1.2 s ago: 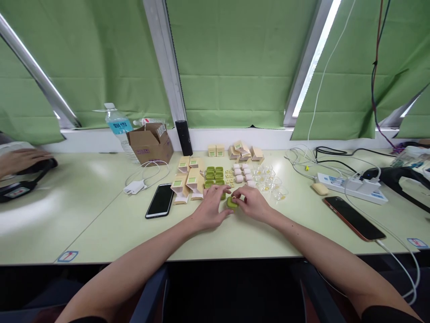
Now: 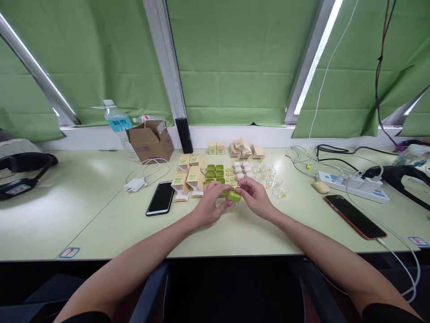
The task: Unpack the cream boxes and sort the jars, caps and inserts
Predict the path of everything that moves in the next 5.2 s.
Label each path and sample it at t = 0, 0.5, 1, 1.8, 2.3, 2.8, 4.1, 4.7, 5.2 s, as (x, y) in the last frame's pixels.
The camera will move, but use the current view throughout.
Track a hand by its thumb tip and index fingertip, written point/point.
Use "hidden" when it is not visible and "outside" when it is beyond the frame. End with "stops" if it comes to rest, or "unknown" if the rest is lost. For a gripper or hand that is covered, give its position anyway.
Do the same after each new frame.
green jar cap: (232, 195) (215, 176) (217, 178) (219, 180) (221, 180) (220, 185) (222, 187) stops
clear plastic insert: (232, 205) (229, 204) (270, 201) (268, 200) (268, 198) stops
small white cream jar: hidden (217, 182) (220, 184) (222, 185) (223, 187) (228, 187) (229, 189) (230, 186) (231, 186)
small yellow ring-handled spatula: (234, 188) (214, 169) (217, 171) (219, 173) (221, 174) hidden hidden hidden hidden
left hand: (231, 201)/(234, 190) (215, 179)/(212, 173) (217, 181)/(214, 176) (219, 182)/(216, 177) (221, 183)/(218, 179) (223, 186)/(222, 185) (224, 189)/(227, 182) (227, 194)/(225, 182) (228, 194)/(226, 183)
right hand: (235, 187)/(238, 190) (238, 206)/(239, 210) (274, 192)/(274, 199) (280, 195)/(278, 202) (246, 188)/(243, 183) (230, 190)/(224, 183) (229, 194)/(224, 183) (229, 191)/(227, 184) (229, 188)/(228, 185)

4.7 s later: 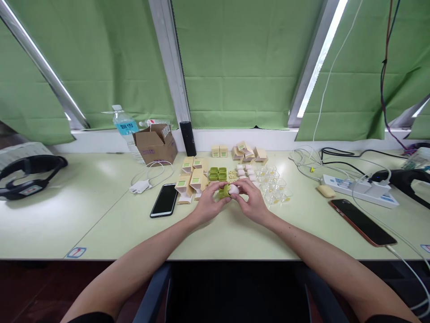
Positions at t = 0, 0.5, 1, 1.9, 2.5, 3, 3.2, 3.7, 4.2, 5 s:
small white cream jar: (233, 189) (234, 189) (239, 182) (245, 183) (244, 185) hidden hidden hidden hidden hidden
small yellow ring-handled spatula: hidden hidden hidden hidden hidden hidden (228, 182) hidden hidden (226, 190)
left hand: (230, 197)/(229, 185) (231, 197)/(229, 186) (228, 197)/(226, 186) (223, 190)/(219, 179) (224, 192)/(222, 179) (234, 200)/(232, 183) (234, 202)/(227, 180) (226, 191)/(225, 193) (227, 193)/(224, 197) (226, 193)/(226, 192)
right hand: (232, 194)/(230, 187) (233, 191)/(231, 187) (240, 183)/(239, 180) (248, 186)/(245, 185) (245, 188)/(242, 178) (232, 198)/(229, 183) (232, 199)/(229, 183) (232, 199)/(230, 186) (230, 201)/(228, 187) (235, 196)/(231, 184)

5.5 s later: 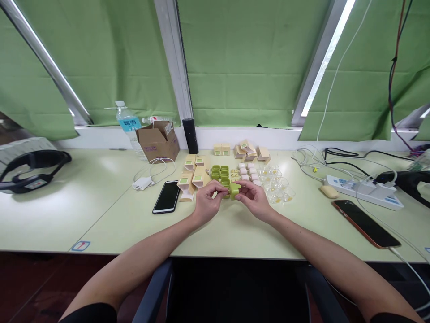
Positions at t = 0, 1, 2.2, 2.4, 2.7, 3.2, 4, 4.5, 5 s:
green jar cap: (234, 188) (232, 190) (230, 190) (228, 185) (217, 175) (216, 179) (215, 189) (215, 193) (214, 193)
small yellow ring-handled spatula: (228, 189) hidden (237, 186) (239, 184) (238, 184) hidden hidden (235, 185) (235, 185)
left hand: (227, 193)/(227, 194) (233, 196)/(234, 183) (234, 197)/(236, 185) (227, 189)/(228, 178) (217, 179)/(215, 169) (218, 181)/(217, 174) (215, 191)/(213, 189) (214, 197)/(212, 195) (209, 196)/(210, 198)
right hand: (234, 196)/(233, 185) (236, 195)/(233, 188) (240, 190)/(235, 192) (246, 186)/(241, 185) (242, 183)/(239, 187) (236, 183)/(233, 185) (235, 183)/(233, 186) (242, 185)/(239, 190) (240, 194)/(240, 200)

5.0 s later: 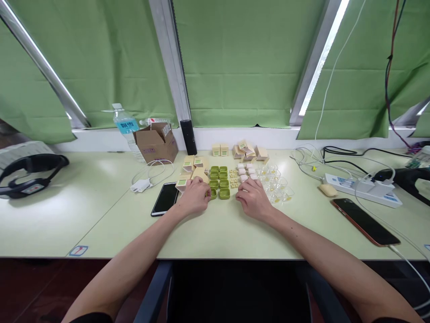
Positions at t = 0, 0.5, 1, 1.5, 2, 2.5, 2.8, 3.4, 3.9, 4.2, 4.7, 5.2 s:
cream carton with green label: (224, 150) (224, 150) (224, 150) (224, 150) (224, 150) (224, 150) (227, 150) (229, 151) (231, 163) (238, 199) (232, 199) (230, 196)
left hand: (208, 198)/(209, 199) (209, 196)/(211, 199) (209, 196)/(211, 199) (207, 178)/(210, 174) (219, 157)/(219, 145) (225, 159)/(226, 145) (223, 159)/(226, 147) (225, 159)/(227, 156) (224, 170)/(230, 165) (232, 211)/(237, 187) (226, 208)/(232, 192) (233, 206)/(231, 185)
right hand: (239, 194)/(238, 200) (239, 196)/(237, 201) (239, 196)/(237, 202) (235, 199)/(235, 202) (228, 204)/(228, 208) (228, 206)/(228, 210) (228, 205)/(227, 209) (229, 203)/(228, 208) (249, 182)/(244, 177) (252, 181)/(248, 174) (225, 212)/(228, 184) (235, 203)/(234, 185)

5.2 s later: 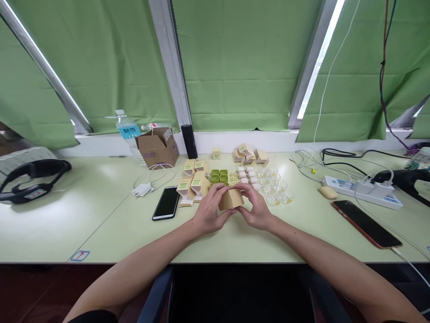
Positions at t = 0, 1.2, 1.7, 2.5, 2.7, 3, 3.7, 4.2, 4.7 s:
cream carton with green label: (231, 199) (232, 201) (229, 200) (228, 196) (228, 196) (227, 197) (230, 201) (223, 192) (214, 186)
white cream jar with green cap: hidden hidden hidden (228, 195) (227, 194) (228, 196) (237, 191) (243, 188) (247, 189)
left hand: (234, 209)/(232, 188) (229, 209)/(238, 198) (234, 209)/(231, 192) (230, 203)/(232, 186) (229, 202)/(230, 183) (226, 202)/(232, 184) (228, 205)/(237, 188) (223, 199)/(227, 180) (218, 191)/(216, 172)
right hand: (236, 206)/(234, 188) (236, 208)/(232, 184) (245, 195)/(246, 177) (247, 192)/(237, 191) (243, 196)/(233, 190) (239, 195)/(235, 197) (235, 199)/(233, 202) (248, 183)/(249, 188) (248, 181)/(251, 185)

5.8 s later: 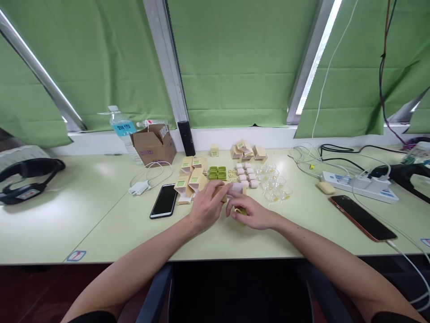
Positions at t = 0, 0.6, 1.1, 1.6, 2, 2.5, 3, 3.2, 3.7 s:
cream carton with green label: (226, 191) (225, 189) (212, 181) (213, 184) (223, 192) (225, 189) (223, 205) (224, 211) (224, 212)
white cream jar with green cap: (241, 212) (242, 211) (256, 202) (263, 205) (263, 189) (244, 203) (255, 187) (254, 183) (238, 175)
clear plastic insert: hidden (224, 197) (236, 203) (245, 213) stops
left hand: (220, 196)/(231, 183) (216, 193)/(228, 179) (211, 186)/(212, 168) (216, 189)/(216, 170) (224, 191)/(222, 179) (215, 179)/(221, 175) (221, 207)/(228, 188) (217, 217)/(231, 192) (230, 187)/(237, 167)
right hand: (231, 216)/(229, 220) (234, 212)/(220, 203) (246, 204)/(237, 208) (260, 209)/(260, 217) (252, 179)/(251, 185) (231, 193)/(227, 191) (249, 167)/(244, 176) (254, 164)/(247, 176) (239, 169)/(240, 165)

